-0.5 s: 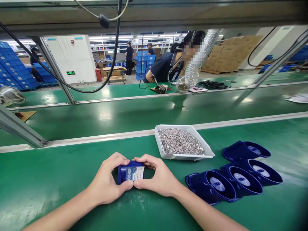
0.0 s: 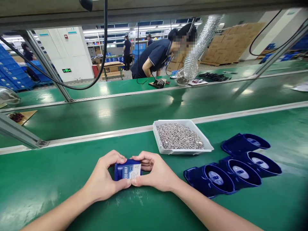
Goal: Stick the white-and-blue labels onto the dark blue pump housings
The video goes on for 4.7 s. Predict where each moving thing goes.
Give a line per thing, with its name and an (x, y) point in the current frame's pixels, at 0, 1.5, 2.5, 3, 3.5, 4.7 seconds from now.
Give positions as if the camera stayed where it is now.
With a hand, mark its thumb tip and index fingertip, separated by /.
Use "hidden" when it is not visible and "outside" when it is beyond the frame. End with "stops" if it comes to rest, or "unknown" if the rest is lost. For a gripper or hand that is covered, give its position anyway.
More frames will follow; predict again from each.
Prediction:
dark blue pump housing with white-and-blue label: (128, 171) (130, 176) (132, 183) (128, 182) (129, 186) (130, 198)
left hand: (130, 181)/(125, 166) (134, 183)/(125, 175) (127, 165)/(122, 167) (126, 168)/(122, 170) (122, 164)/(123, 162) (123, 177)/(125, 164)
right hand: (135, 189)/(135, 164) (136, 188)/(138, 172) (132, 202)/(129, 168) (128, 199)/(131, 178) (126, 184)/(128, 172) (122, 194)/(128, 185)

